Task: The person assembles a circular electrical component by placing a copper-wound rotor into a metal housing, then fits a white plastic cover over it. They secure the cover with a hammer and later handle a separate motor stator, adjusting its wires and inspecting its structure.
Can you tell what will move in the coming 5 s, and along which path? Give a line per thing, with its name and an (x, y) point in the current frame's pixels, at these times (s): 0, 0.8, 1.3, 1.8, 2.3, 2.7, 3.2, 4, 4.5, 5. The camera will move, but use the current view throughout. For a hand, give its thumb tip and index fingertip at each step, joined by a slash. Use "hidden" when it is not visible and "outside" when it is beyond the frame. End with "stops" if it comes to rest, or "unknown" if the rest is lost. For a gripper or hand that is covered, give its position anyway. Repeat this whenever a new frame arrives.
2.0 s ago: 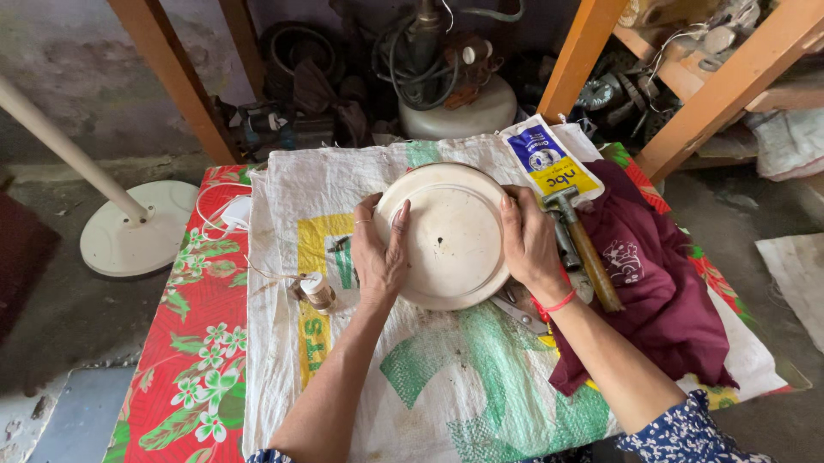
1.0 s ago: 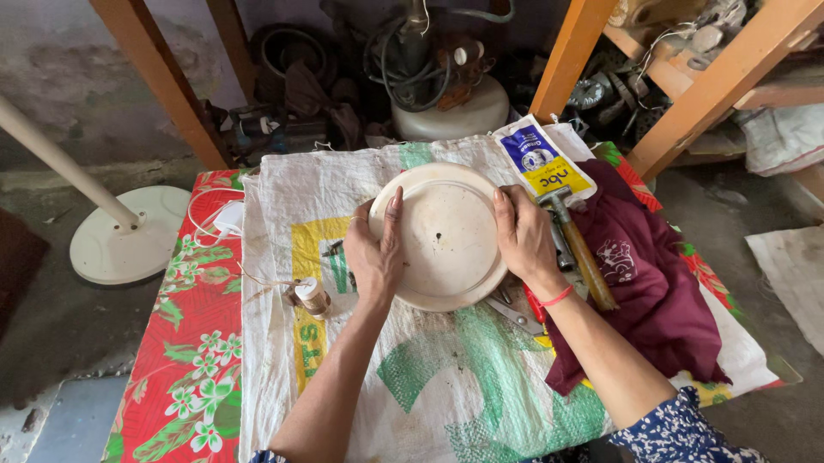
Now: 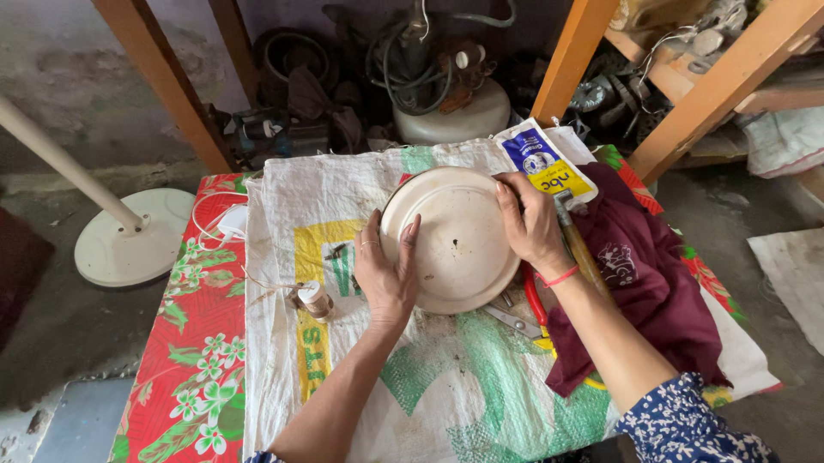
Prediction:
left hand: (414, 225)/(375, 212) (395, 215)/(392, 206) (386, 206)/(386, 200) (382, 206)/(380, 195) (384, 208)/(376, 196) (384, 210)/(383, 197) (387, 209)/(380, 200) (362, 213)/(395, 198) (368, 217)/(403, 212) (369, 216)/(407, 214)
right hand: (499, 185)/(497, 183) (499, 192)/(502, 183) (488, 204)/(489, 182) (482, 205)/(487, 183) (481, 201)/(486, 186) (488, 192)/(486, 188) (485, 210)/(494, 169) (404, 291)/(433, 210) (412, 314)/(391, 248) (421, 324)/(397, 257)

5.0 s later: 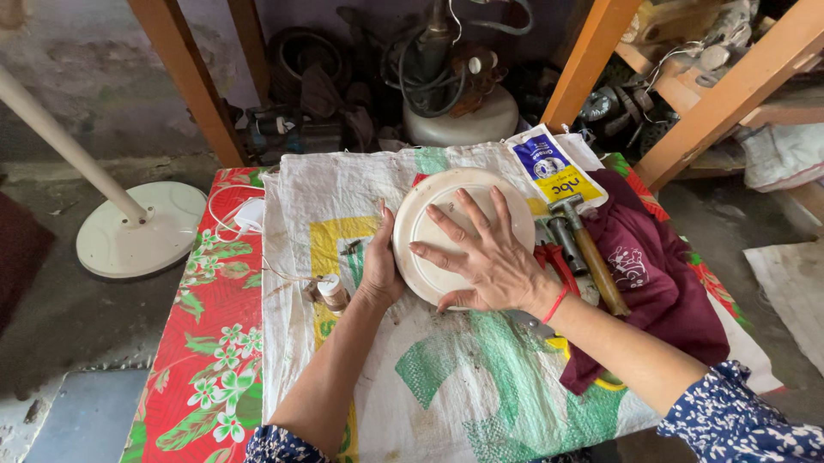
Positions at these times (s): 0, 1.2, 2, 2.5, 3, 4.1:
wooden-handled hammer: (586, 252) (586, 252) (586, 252) (579, 237) (522, 268) (559, 231)
left hand: (384, 209)/(420, 209) (386, 210)/(394, 205) (392, 213)/(395, 204) (408, 222)/(420, 213) stops
right hand: (436, 313)/(414, 248) (438, 287)/(460, 202) (539, 229)/(573, 206) (589, 254)/(596, 253) (541, 284)/(545, 254) (566, 239)/(572, 216)

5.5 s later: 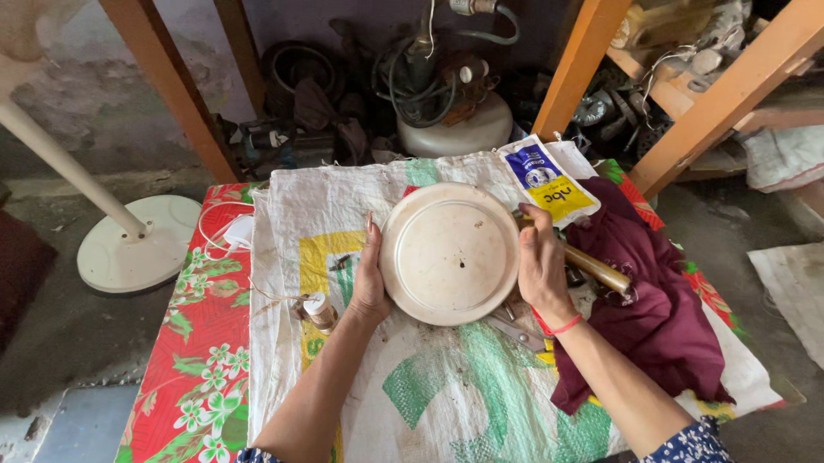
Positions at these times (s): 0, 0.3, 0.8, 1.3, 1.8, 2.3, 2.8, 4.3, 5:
round fan motor housing with white cover: (452, 253) (450, 253) (451, 253) (452, 250) (453, 238) (454, 240) (453, 244) (451, 302) (448, 290)
left hand: (372, 230)/(375, 221) (373, 228)/(371, 219) (374, 231)/(369, 224) (386, 238)/(388, 226) (395, 230)/(401, 219) (414, 241)/(410, 222) (435, 276)/(418, 218) (423, 321)/(424, 275) (405, 304)/(424, 260)
right hand: (528, 225)/(523, 204) (522, 231)/(511, 237) (525, 231)/(509, 241) (514, 226)/(496, 235) (486, 273)/(497, 209) (485, 277)/(500, 213) (482, 283)/(495, 218) (491, 322)/(507, 290) (503, 310)/(493, 277)

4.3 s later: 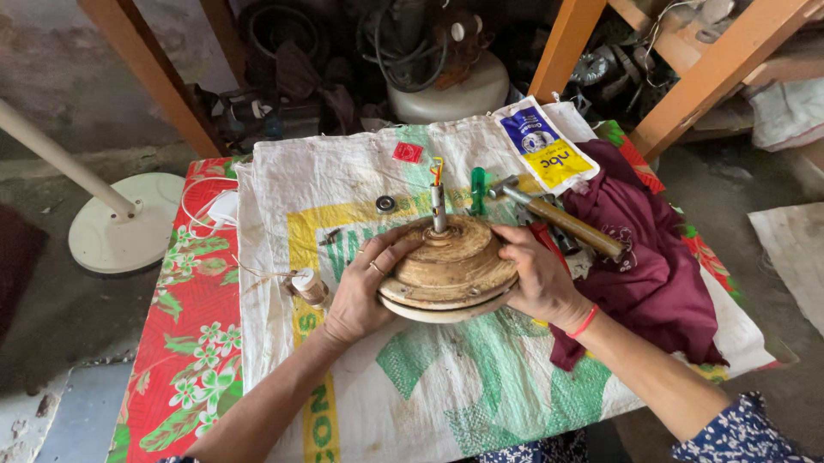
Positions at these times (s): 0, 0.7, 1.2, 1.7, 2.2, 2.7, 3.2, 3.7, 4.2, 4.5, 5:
round fan motor housing with white cover: (445, 266) (443, 254) (444, 253) (447, 251) (446, 247) (447, 248) (447, 249) (444, 250) (440, 250) (440, 250) (451, 252)
left hand: (417, 286)/(416, 238) (399, 269)/(417, 223) (388, 287)/(416, 215) (426, 327)/(401, 210) (457, 322)/(396, 212) (454, 323)/(397, 213) (455, 325)/(400, 215) (459, 321)/(405, 222) (448, 289)/(376, 225) (446, 288)/(378, 227) (441, 293)/(401, 241)
right hand: (489, 286)/(505, 252) (502, 273)/(490, 238) (495, 275)/(486, 232) (519, 274)/(495, 201) (505, 253)/(491, 205) (503, 261)/(491, 209) (504, 261)/(491, 209) (503, 261)/(490, 209) (502, 261)/(489, 211) (502, 261)/(491, 210) (337, 241)/(329, 234)

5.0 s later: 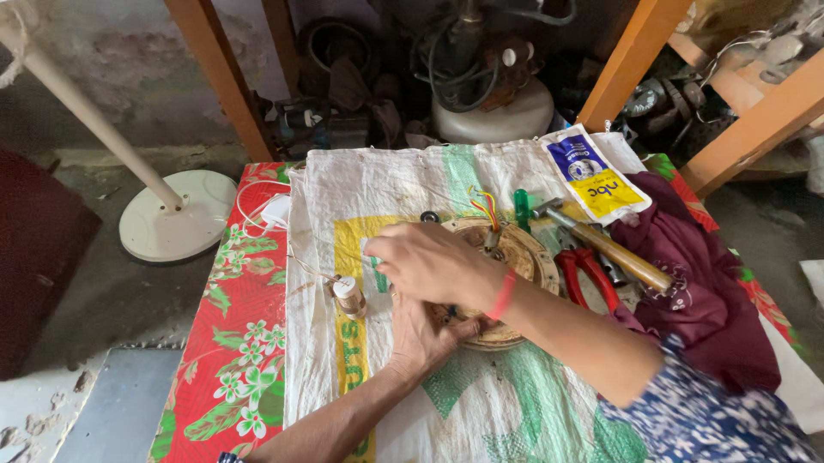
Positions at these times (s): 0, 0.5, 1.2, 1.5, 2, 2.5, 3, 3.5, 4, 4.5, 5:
left hand: (484, 325)/(445, 268) (478, 323)/(428, 263) stops
right hand: (385, 264)/(378, 257) (373, 250)/(368, 244) (547, 327)/(546, 323) (550, 318)/(546, 314) (548, 324)/(545, 324) (555, 325)/(543, 321) (532, 332)/(550, 324) (542, 331)/(543, 323) (541, 331)/(543, 324) (546, 330)/(545, 325) (536, 331)/(548, 331)

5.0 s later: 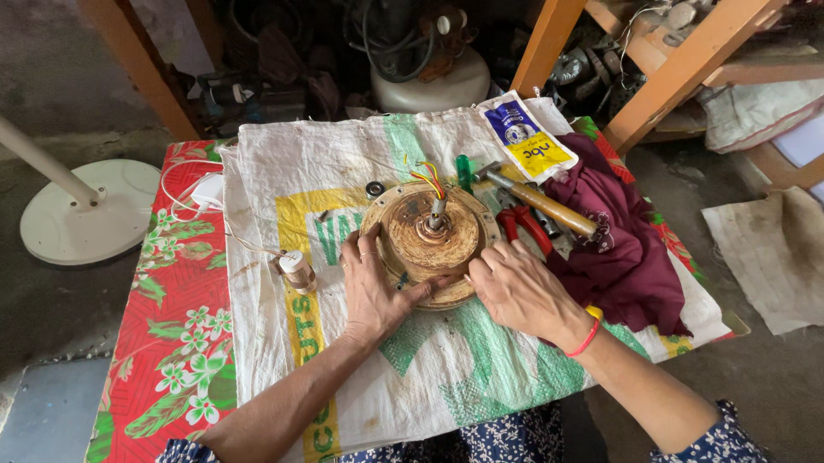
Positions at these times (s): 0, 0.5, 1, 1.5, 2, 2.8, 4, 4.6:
round fan motor housing with white cover: (430, 244) (430, 243) (432, 248) (432, 247) (431, 248) (443, 241) (424, 230) (414, 228)
wooden-handled hammer: (537, 201) (537, 201) (537, 201) (537, 201) (537, 201) (537, 201) (537, 201) (519, 190)
left hand: (432, 282)/(374, 223) (421, 258)/(351, 217) (412, 241)/(387, 221) (403, 255)/(390, 223) (403, 258)/(390, 219) (411, 252)/(398, 213) (368, 179)/(380, 189) (350, 185)/(390, 182)
right hand: (477, 282)/(487, 281) (474, 201)/(492, 200) (466, 200)/(474, 199) (481, 201)/(481, 198) (474, 199)/(481, 212) (486, 187)/(490, 194) (426, 205)/(461, 182) (523, 200)/(533, 187)

